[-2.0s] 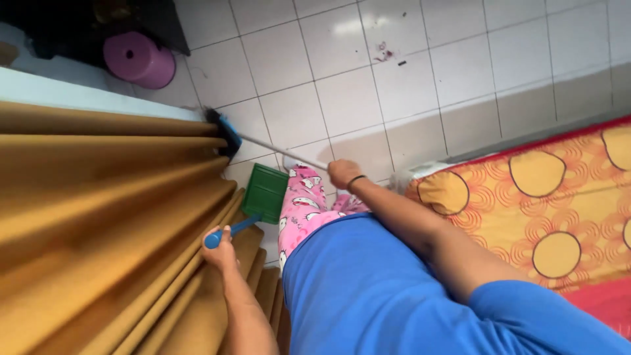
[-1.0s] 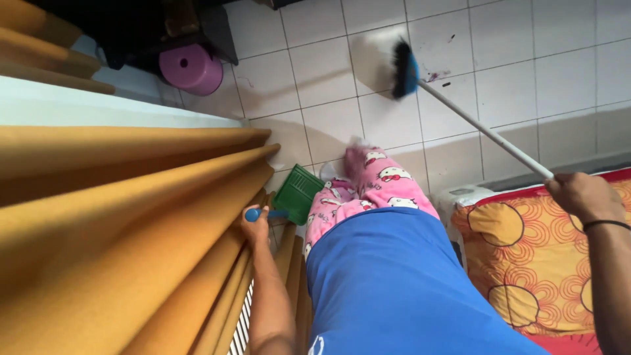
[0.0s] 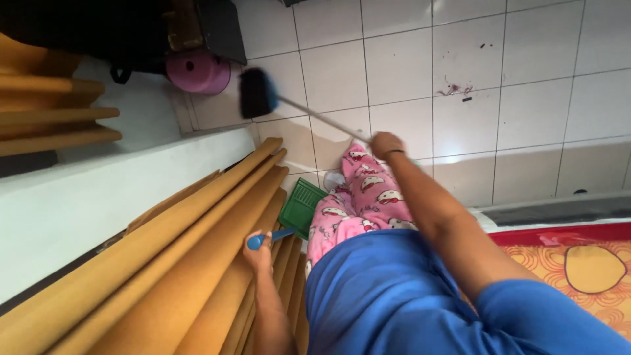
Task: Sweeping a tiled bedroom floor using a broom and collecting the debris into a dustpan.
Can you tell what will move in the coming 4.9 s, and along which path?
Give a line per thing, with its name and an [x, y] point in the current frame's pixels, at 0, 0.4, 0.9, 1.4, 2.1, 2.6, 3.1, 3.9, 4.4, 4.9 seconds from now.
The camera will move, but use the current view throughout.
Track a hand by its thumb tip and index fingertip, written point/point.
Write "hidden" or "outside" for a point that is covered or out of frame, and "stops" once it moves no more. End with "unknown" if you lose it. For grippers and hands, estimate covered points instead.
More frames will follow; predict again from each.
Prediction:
broom with blue head, black bristles and white pole: [315, 114] [480, 115] [447, 126] [296, 64] [439, 111] [439, 72] [440, 6] [502, 30] [537, 43] [541, 160]
green dustpan with long blue handle: [301, 210] [287, 189] [285, 159] [273, 140] [264, 117] [271, 84] [295, 92] [318, 93] [340, 97] [343, 103]
left hand: [272, 232]/[261, 230] [253, 196]/[245, 195] [235, 163]/[227, 164] [228, 162]/[217, 159] [224, 93]/[214, 92] [238, 71]/[231, 65] [258, 87]/[249, 81] [293, 84]/[285, 75] [312, 79]/[305, 72] [300, 77]/[293, 70]
right hand: [372, 147]/[376, 150] [539, 170]/[548, 177] [524, 195]/[527, 199] [337, 118]/[337, 120] [453, 181]/[455, 188] unknown

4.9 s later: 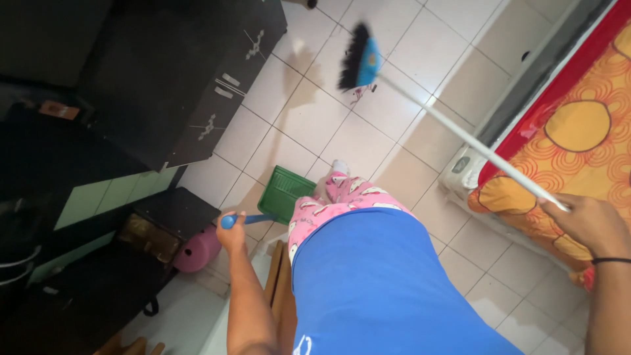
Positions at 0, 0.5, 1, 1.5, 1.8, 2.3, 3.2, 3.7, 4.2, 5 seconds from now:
broom with blue head, black bristles and white pole: [434, 112] [339, 151] [440, 96] [514, 69] [495, 96] [412, 199] [458, 86] [414, 201] [467, 124] [457, 151]
green dustpan with long blue handle: [284, 198] [272, 195] [288, 203] [292, 182] [294, 169] [312, 132] [300, 138] [318, 124] [359, 101] [403, 85]
left hand: [243, 214]/[236, 214] [229, 228]/[220, 231] [234, 231]/[229, 234] [235, 205]/[229, 207] [247, 163]/[240, 161] [272, 111]/[266, 103] [257, 130]/[251, 123] [292, 106]/[289, 96] [312, 86]/[307, 76] [362, 70]/[357, 60]
right hand: [540, 200]/[543, 199] [395, 167]/[397, 166] [497, 110]/[510, 112] [554, 115]/[569, 125] [509, 181]/[503, 188] [403, 287]/[392, 297] [434, 144]/[422, 158] [388, 260]/[376, 276] [446, 167]/[441, 174] [460, 220]/[450, 233]

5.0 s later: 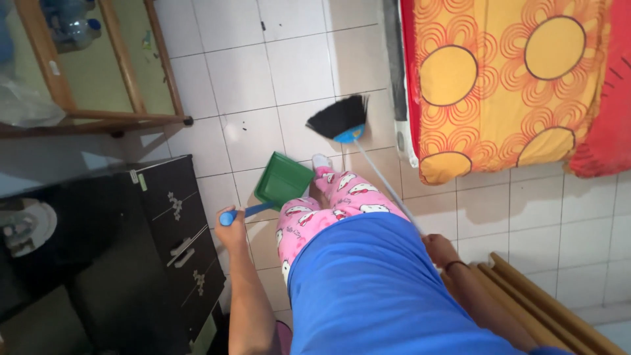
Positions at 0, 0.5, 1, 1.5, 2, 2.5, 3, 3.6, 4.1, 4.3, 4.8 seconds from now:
broom with blue head, black bristles and white pole: [375, 170] [321, 76] [294, 7] [305, 111] [250, 192] [266, 96] [247, 115] [144, 160] [178, 159] [205, 143] [172, 136]
green dustpan with long blue handle: [282, 183] [260, 204] [257, 241] [242, 233] [233, 253] [249, 281] [225, 266] [214, 256] [245, 259] [231, 254] [205, 238]
left hand: [241, 209]/[231, 207] [224, 260]/[215, 265] [227, 286]/[223, 290] [214, 271]/[205, 275] [202, 293]/[195, 300] [223, 322]/[218, 326] [204, 317]/[203, 320] [206, 318]/[204, 324] [224, 307]/[223, 315] [212, 301]/[210, 307] [201, 301]/[200, 305]
right hand: [417, 232]/[421, 243] [365, 130]/[369, 132] [314, 38]/[313, 51] [384, 177]/[396, 187] [305, 184]/[311, 176] [315, 87]/[325, 82] [333, 128]/[346, 121] [191, 154]/[188, 149] [238, 149]/[240, 143] [271, 138]/[273, 128] [240, 140]/[244, 125]

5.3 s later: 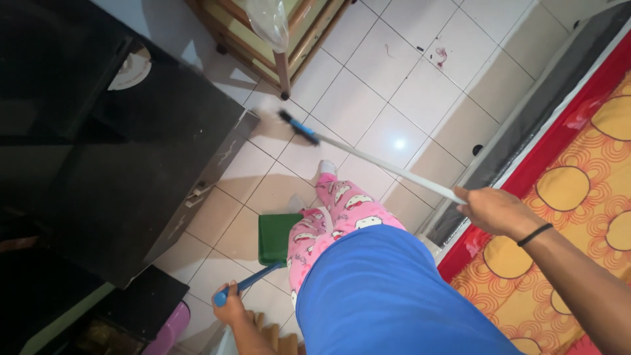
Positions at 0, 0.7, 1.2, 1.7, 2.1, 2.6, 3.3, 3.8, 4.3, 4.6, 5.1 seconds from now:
broom with blue head, black bristles and white pole: [370, 158] [271, 118] [421, 171] [431, 162] [391, 140] [502, 100] [427, 95] [439, 53] [540, 15] [524, 76] [443, 127]
green dustpan with long blue handle: [275, 243] [277, 228] [272, 243] [278, 228] [310, 208] [345, 147] [348, 138] [364, 82] [381, 72] [392, 68] [408, 48]
left hand: [233, 282]/[228, 285] [227, 286]/[222, 289] [225, 256]/[218, 257] [231, 242]/[223, 242] [258, 208]/[250, 208] [296, 161]/[286, 159] [306, 130]/[296, 126] [318, 82]/[307, 78] [345, 56]/[337, 49] [367, 43]/[357, 36] [378, 27]/[370, 18]
right hand: [459, 206]/[454, 194] [334, 172]/[327, 162] [465, 208]/[464, 204] [474, 231]/[470, 229] [430, 177]/[432, 181] [540, 143]/[536, 145] [468, 122]/[466, 126] [479, 87]/[478, 93] [561, 72]/[560, 81] [554, 165]/[539, 177] [432, 197]/[425, 205]

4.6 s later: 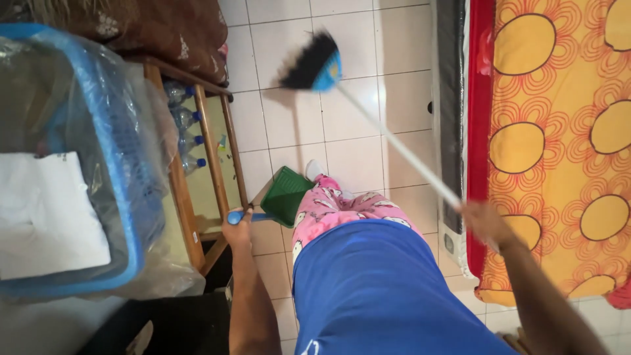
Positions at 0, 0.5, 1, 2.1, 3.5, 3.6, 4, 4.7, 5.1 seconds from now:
broom with blue head, black bristles and white pole: [385, 131] [370, 168] [358, 50] [401, 45] [446, 27] outside outside outside outside
green dustpan with long blue handle: [284, 199] [281, 182] [274, 208] [310, 165] [356, 75] [350, 73] [324, 75] [332, 32] [346, 54]
left hand: [250, 209]/[240, 208] [245, 201]/[235, 199] [238, 218]/[230, 217] [267, 190]/[258, 190] [304, 88]/[294, 90] [301, 88]/[292, 88] [294, 83]/[283, 83] [303, 69]/[293, 70] [318, 79]/[310, 85]
right hand: [459, 212]/[459, 218] [401, 245]/[402, 250] [371, 93]/[369, 107] [415, 94]/[417, 102] [455, 91]/[457, 98] [462, 49]/[463, 58] outside outside outside

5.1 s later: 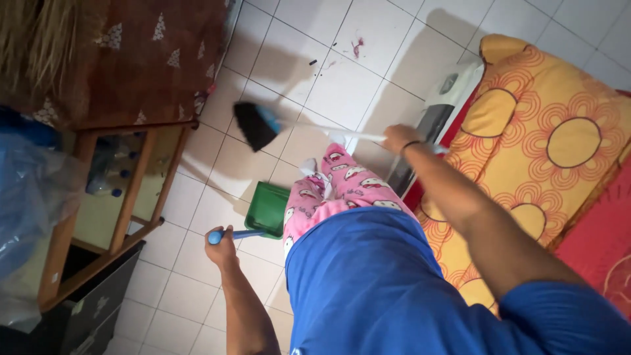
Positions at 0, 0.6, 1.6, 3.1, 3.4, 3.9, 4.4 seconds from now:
broom with blue head, black bristles and white pole: [330, 131] [465, 53] [341, 68] outside outside outside outside
green dustpan with long blue handle: [267, 213] [280, 171] [274, 136] outside outside outside outside
left hand: [230, 225]/[221, 226] [234, 201]/[227, 202] [233, 146]/[224, 146] outside outside outside outside
right hand: [386, 142]/[388, 139] [542, 82]/[546, 80] [394, 92]/[398, 94] [484, 53]/[485, 63] [554, 20]/[552, 48] outside outside

